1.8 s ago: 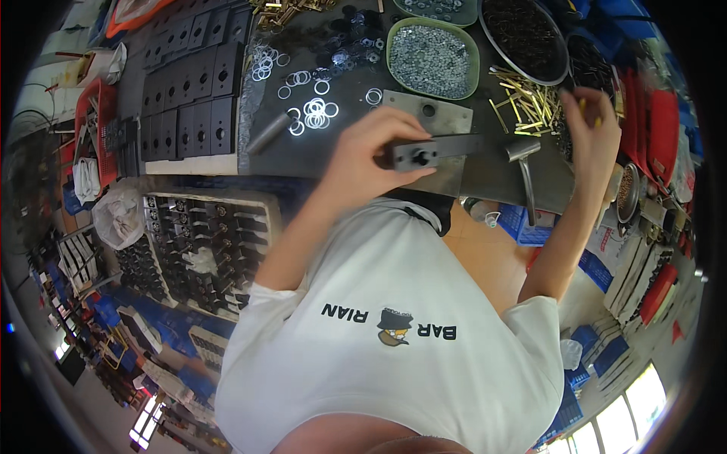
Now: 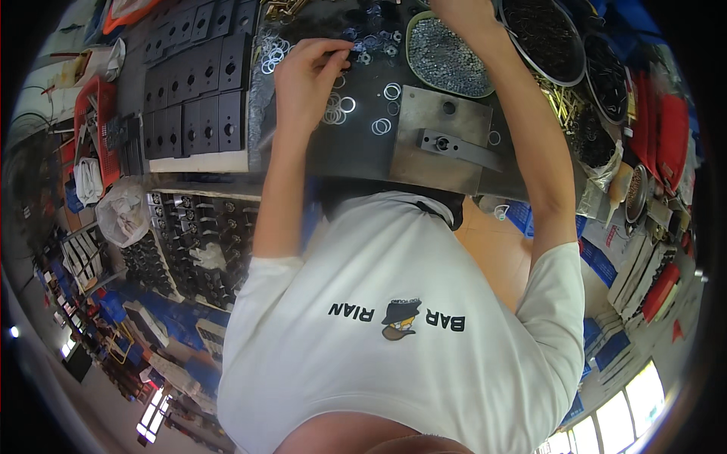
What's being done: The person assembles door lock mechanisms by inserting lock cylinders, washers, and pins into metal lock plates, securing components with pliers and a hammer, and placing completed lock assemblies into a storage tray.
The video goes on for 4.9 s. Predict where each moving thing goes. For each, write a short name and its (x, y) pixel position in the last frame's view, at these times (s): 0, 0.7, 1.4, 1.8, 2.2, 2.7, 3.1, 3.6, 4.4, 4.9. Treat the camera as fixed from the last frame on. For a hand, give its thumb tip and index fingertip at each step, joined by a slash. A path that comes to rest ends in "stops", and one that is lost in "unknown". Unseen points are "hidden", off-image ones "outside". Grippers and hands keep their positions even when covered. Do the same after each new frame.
yellow-handled pliers: hidden (517, 143) (497, 171) (488, 168) (474, 172) (482, 158) (488, 147) (494, 134) (473, 176) (473, 188)
small silver lock cylinder: hidden (487, 118) (472, 151) (465, 149) (445, 144) stops
small dark washer: (352, 52) (350, 59) (442, 144) (442, 144) hidden hidden hidden hidden hidden hidden
left hand: (340, 54)/(344, 46) (370, 64)/(363, 53) (434, 156)/(447, 124) (433, 156)/(448, 131) (421, 154)/(443, 121) (431, 64)/(435, 50) (431, 66)/(431, 57) (429, 82)/(430, 72) (425, 145)/(427, 137) (432, 167)/(437, 136)
right hand: outside (493, 127)/(494, 120) (472, 161)/(478, 140) (463, 159)/(468, 144) (445, 153)/(450, 136) (458, 74)/(457, 62) (457, 73)/(459, 68) (478, 128)/(480, 121) (453, 153)/(454, 149) (451, 164)/(454, 145)

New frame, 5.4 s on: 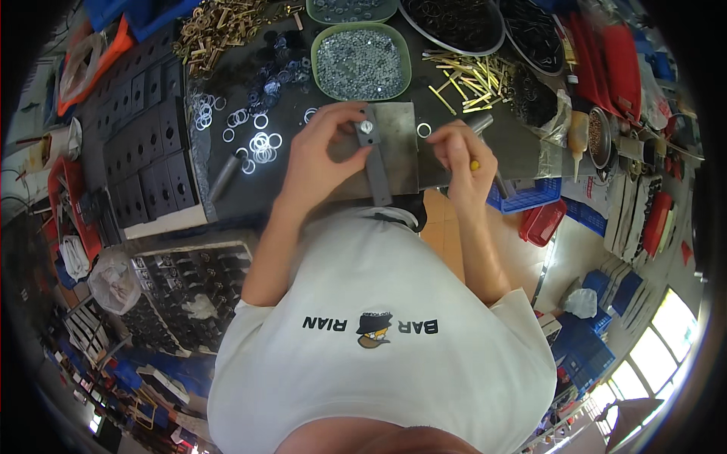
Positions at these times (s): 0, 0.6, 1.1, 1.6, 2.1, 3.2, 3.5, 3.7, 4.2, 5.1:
yellow-handled pliers: (473, 162) hidden hidden (461, 168) (479, 154) (450, 337) (448, 136) (406, 111) (410, 100) hidden
black rectangular lock plate: hidden hidden (139, 200) (141, 198) (260, 182) (333, 150) (358, 141) (364, 127) (365, 122) (368, 132)
left hand: (366, 149)/(362, 117) (314, 167)/(310, 141) (153, 204)/(132, 207) (135, 214)/(131, 213) (253, 219)/(227, 141) (399, 258)/(449, 208) (375, 163)/(348, 95) (377, 146)/(349, 87) (382, 152)/(353, 82) (316, 136)/(305, 110)
right hand: (451, 135)/(437, 132) (478, 22)/(481, 17) (483, 25)/(487, 18) (455, 163)/(453, 152) (516, 140)/(476, 143) (436, 359)/(451, 332) (413, 124)/(403, 111) (372, 109)/(380, 94) (375, 96)/(385, 90) (458, 101)/(465, 94)

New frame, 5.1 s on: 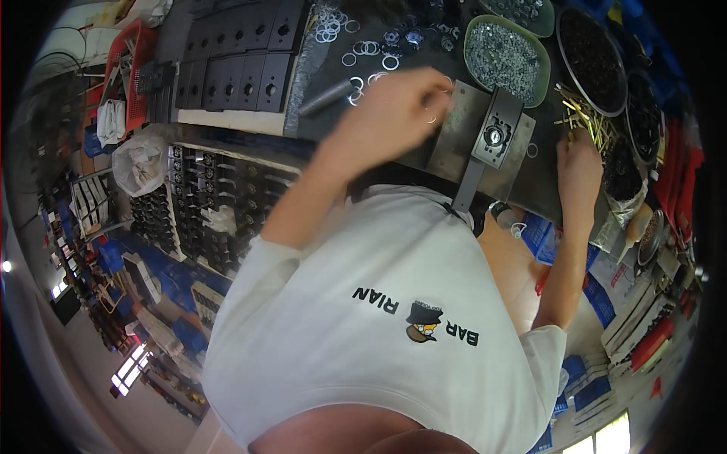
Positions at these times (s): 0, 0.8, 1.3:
thin silver ring: (432, 116) (499, 71) (499, 61)
left hand: (447, 105)/(444, 76) (509, 83)/(516, 65) (503, 59)/(508, 52)
right hand: (564, 143)/(572, 139) (521, 71)/(522, 75) (522, 62)/(526, 63)

